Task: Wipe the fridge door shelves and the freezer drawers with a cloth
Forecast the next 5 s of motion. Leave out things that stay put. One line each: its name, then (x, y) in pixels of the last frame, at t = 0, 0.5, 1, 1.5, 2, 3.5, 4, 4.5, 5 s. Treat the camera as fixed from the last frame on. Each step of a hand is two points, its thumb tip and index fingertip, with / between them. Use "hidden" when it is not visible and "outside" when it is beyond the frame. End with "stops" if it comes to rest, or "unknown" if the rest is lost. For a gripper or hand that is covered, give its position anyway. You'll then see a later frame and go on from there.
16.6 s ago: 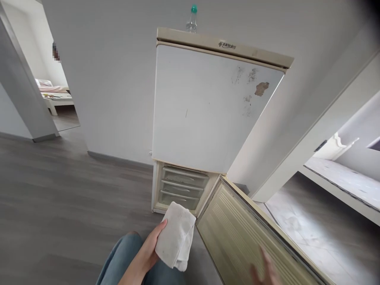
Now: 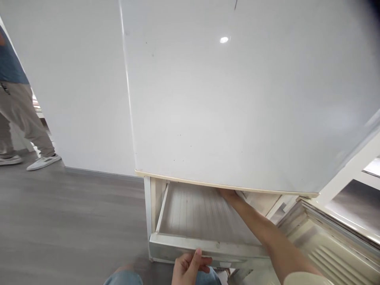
white cleaning cloth: hidden hidden (171, 209) (179, 227) hidden hidden hidden hidden (188, 198)

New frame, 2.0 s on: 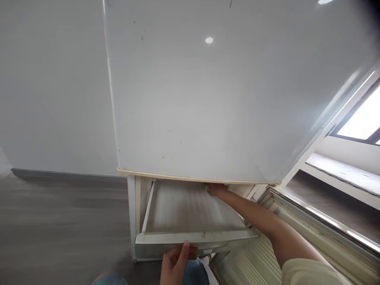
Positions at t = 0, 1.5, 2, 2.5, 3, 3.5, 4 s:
white cleaning cloth: hidden hidden hidden hidden (174, 194) (204, 197) (172, 196)

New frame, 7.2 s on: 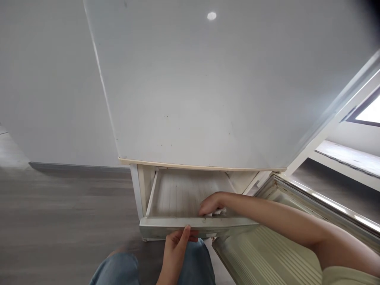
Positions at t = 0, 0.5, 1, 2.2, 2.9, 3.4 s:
white cleaning cloth: (216, 212) (173, 215) hidden (195, 213) (179, 222) (220, 237)
clear-front freezer drawer: (195, 210) (195, 211) (193, 211) (194, 211) (194, 200) (193, 193)
left hand: (190, 225)/(198, 231) (190, 225)/(198, 233) (191, 226)/(197, 231) (190, 238)/(195, 235) unknown
right hand: (201, 220)/(204, 225) (150, 216)/(156, 219) unknown

